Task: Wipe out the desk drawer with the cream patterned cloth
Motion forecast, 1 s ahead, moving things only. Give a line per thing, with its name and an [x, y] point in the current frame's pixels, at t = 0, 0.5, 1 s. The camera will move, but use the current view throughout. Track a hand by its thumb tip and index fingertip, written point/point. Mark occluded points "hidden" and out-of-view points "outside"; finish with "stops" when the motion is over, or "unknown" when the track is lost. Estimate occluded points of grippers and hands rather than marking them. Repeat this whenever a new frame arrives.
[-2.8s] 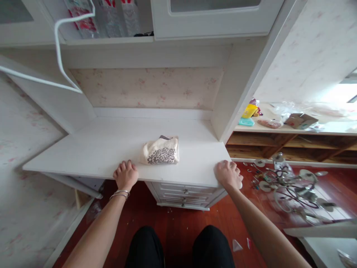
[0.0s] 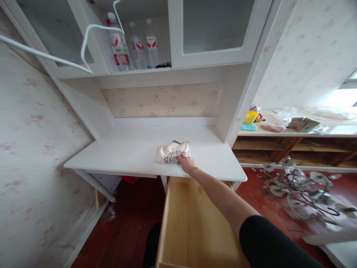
cream patterned cloth: [173, 153] [186, 169] [188, 174]
right hand: [184, 162]/[177, 158] [204, 165]/[203, 162] [194, 166]/[194, 165]

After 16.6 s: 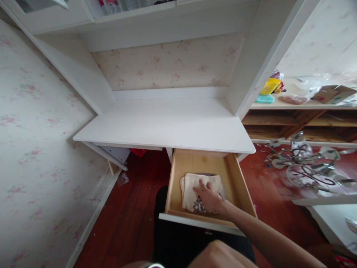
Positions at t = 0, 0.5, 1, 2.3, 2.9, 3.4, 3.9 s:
cream patterned cloth: hidden [195, 185] [192, 169] [215, 195] [190, 188] [194, 167] [214, 183]

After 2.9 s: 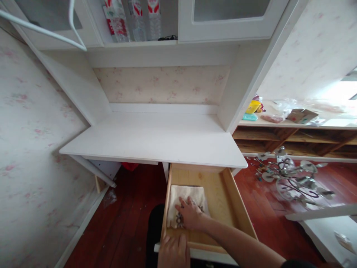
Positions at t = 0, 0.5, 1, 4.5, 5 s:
cream patterned cloth: [187, 206] [191, 182] [211, 199] [205, 189] hidden
left hand: [180, 243]/[184, 244] [181, 242]/[184, 244] [180, 243]/[185, 246] [174, 240]/[178, 238] [173, 238]/[177, 235]
right hand: [183, 224]/[175, 206] [192, 195]/[183, 182] [216, 214]/[205, 199] [209, 183]/[207, 184] unknown

